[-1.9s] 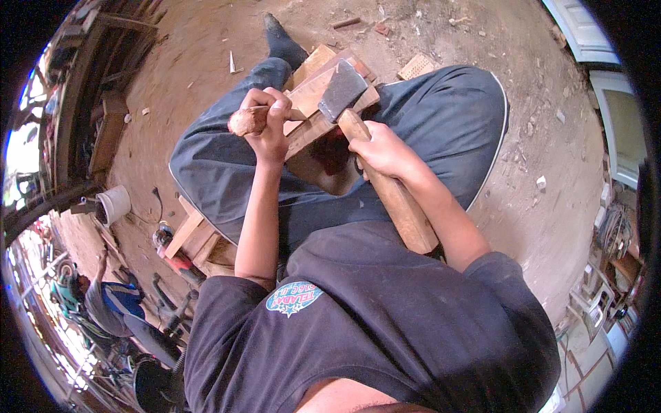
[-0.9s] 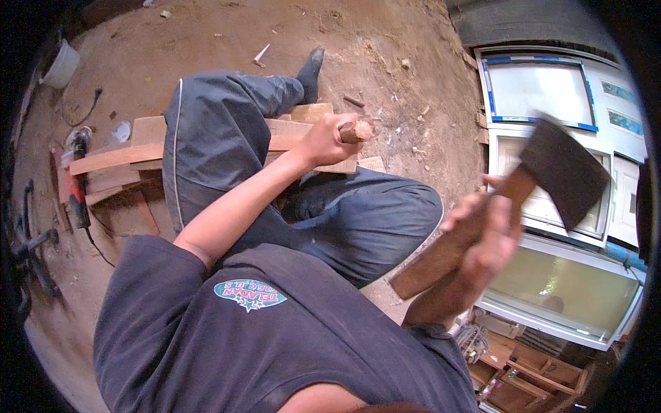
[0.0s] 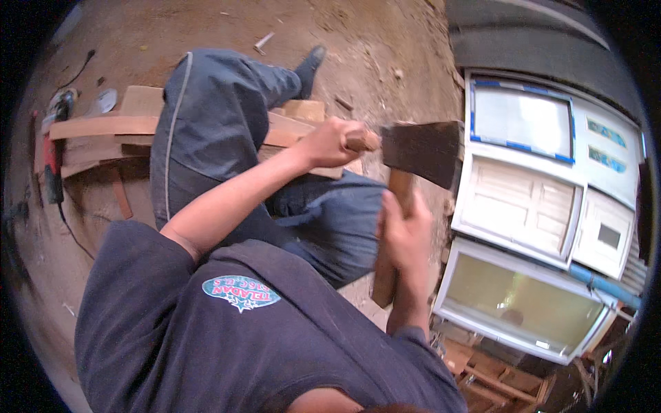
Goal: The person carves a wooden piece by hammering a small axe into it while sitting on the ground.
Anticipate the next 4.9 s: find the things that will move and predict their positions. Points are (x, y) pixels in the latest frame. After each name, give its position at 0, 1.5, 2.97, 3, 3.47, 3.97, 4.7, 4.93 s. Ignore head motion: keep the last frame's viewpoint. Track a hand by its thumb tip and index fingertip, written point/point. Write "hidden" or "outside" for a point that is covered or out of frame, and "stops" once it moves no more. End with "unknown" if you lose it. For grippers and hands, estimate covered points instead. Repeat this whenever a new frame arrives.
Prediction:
small axe with wooden handle: (401, 191) (354, 202) (335, 204) stops
chisel with wooden handle: (343, 141) (299, 90) (307, 122) (307, 123) (311, 124) (310, 122) (316, 129) (315, 122)
left hand: (365, 150)/(364, 140) (318, 80)/(307, 85) (327, 124)/(315, 127) (328, 126)/(315, 128) (332, 124)/(319, 129) (331, 123)/(320, 127) (334, 129)/(323, 132) (332, 123)/(322, 128)
right hand: (390, 194)/(393, 186) (352, 190)/(344, 194) (326, 197)/(325, 198) (326, 197)/(325, 199) (324, 197)/(321, 194) (323, 196)/(320, 195) (322, 197)/(321, 198) (323, 197)/(322, 200)

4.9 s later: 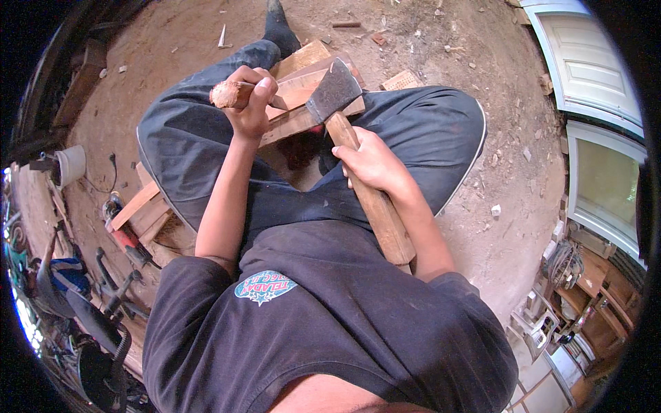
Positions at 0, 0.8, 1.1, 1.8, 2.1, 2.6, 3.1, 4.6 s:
small axe with wooden handle: (350, 150) (395, 105) (397, 76) hidden (374, 108) hidden hidden (403, 110)
chisel with wooden handle: (246, 95) (286, 78) (302, 73) (307, 73) (312, 74) (309, 76) stops
left hand: (266, 80)/(262, 92) (311, 71)/(300, 74) (329, 75)/(321, 60) (334, 72)/(327, 58) (337, 71)/(327, 63) (330, 78)/(321, 63) (336, 76)/(329, 66) (331, 77)/(323, 69)
right hand: (335, 149)/(341, 150) (363, 137)/(368, 108) (369, 118)/(380, 82) (590, 108)/(587, 56) (362, 123)/(378, 132) (520, 97)/(491, 113) unknown

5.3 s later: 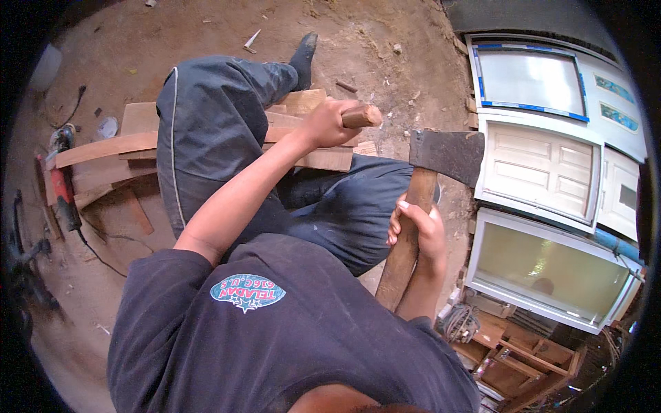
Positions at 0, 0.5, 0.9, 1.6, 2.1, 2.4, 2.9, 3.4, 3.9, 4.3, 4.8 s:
small axe with wooden handle: (420, 192) (359, 192) (350, 189) stops
chisel with wooden handle: (343, 120) (317, 109) (320, 109) (316, 111) (317, 111) (316, 111) (317, 115) (316, 119) (317, 121) (319, 119) (319, 115)
left hand: (360, 130)/(360, 119) (341, 103)/(329, 109) (332, 90)/(324, 99) (328, 92)/(319, 103) (329, 93)/(319, 102) (329, 94)/(319, 103) (330, 98)/(320, 107) (328, 102)/(319, 112) (328, 105)/(319, 115) (331, 102)/(322, 112) (331, 99)/(321, 108)
right hand: (401, 201)/(400, 205) (350, 183)/(348, 195) (339, 184)/(339, 197) (339, 186)/(337, 199) stops

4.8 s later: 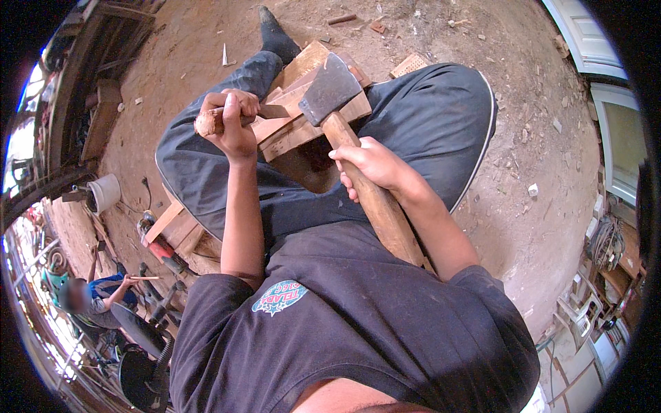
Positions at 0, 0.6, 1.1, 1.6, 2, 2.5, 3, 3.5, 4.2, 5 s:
small axe with wooden handle: (349, 148) (349, 147) (367, 117) (299, 125) (318, 69) hidden hidden hidden (322, 98) (368, 160)
chisel with wooden handle: (236, 117) (248, 103) (254, 90) (272, 87) (278, 88) (278, 86) (280, 86) (279, 83) (293, 82) (210, 147)
left hand: (231, 95)/(235, 107) (251, 78)/(252, 88) (273, 71)/(270, 83) (296, 72)/(285, 71) (294, 72)/(282, 74) (298, 69)/(286, 67) (299, 68)/(284, 71) (296, 65)/(282, 68) (312, 67)/(296, 67) (211, 118)/(215, 134)
right hand: (332, 153)/(343, 169) (333, 156)/(344, 169) (347, 153)/(355, 153) (289, 145)/(306, 148) (281, 131)/(304, 126) (141, 116)/(194, 144) unknown

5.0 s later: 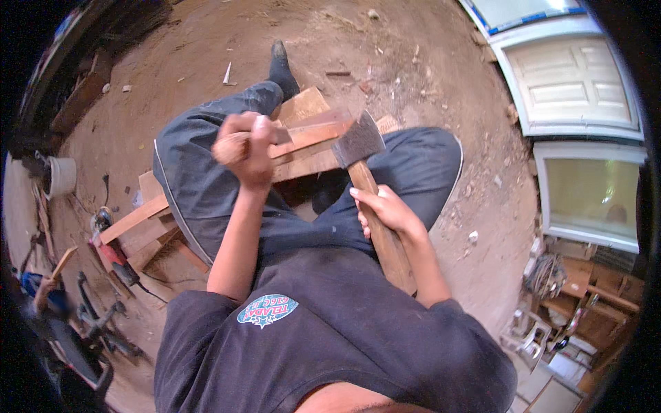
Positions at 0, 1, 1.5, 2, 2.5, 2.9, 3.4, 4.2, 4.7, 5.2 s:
small axe with wooden handle: (367, 191) (340, 195) (339, 196) (339, 195) (366, 191) (385, 157) (413, 149) (458, 151) (428, 158) (402, 171)
chisel with wooden handle: (251, 142) (271, 141) (270, 140) (278, 131) (285, 121) (323, 121) (326, 127) (328, 134) (325, 127) (323, 129)
left hand: (264, 116)/(261, 132) (274, 120)/(269, 136) (274, 118)/(267, 135) (287, 109)/(281, 123) (305, 105)/(299, 117) (337, 115)/(329, 108) (346, 115)/(332, 115) (358, 124)/(341, 122) (345, 117)/(332, 119) (347, 122)/(332, 119)
right hand: (354, 191)/(362, 206) (331, 201)/(350, 221) (330, 199)/(350, 221) (329, 199)/(348, 221) (350, 196)/(358, 204) (372, 186)/(378, 191) (399, 172)/(407, 168) (442, 168)/(441, 172) (404, 188)/(413, 190) (383, 199)/(400, 208)

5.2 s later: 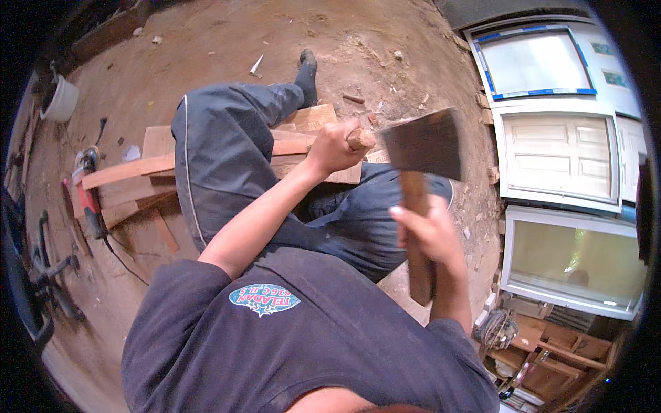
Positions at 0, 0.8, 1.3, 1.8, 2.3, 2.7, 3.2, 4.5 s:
small axe with wooden handle: (415, 191) (565, 228) (567, 242) (440, 207) (389, 226) (384, 225) stops
chisel with wooden handle: (346, 141) (348, 141) (352, 143) (349, 145) (337, 197) (292, 136) (302, 120) (305, 122)
left hand: (370, 141)/(357, 135) (377, 137)/(363, 133) (378, 141)/(366, 136) (373, 142)/(360, 139) (357, 199)/(349, 201) (306, 126)/(300, 137) (315, 104)/(307, 112) (318, 110)/(311, 118)
right hand: (395, 210)/(405, 222) (569, 213)/(549, 199) (547, 217)/(526, 208) (420, 215)/(418, 220) (376, 235)/(378, 244) (372, 235)/(374, 244) stops

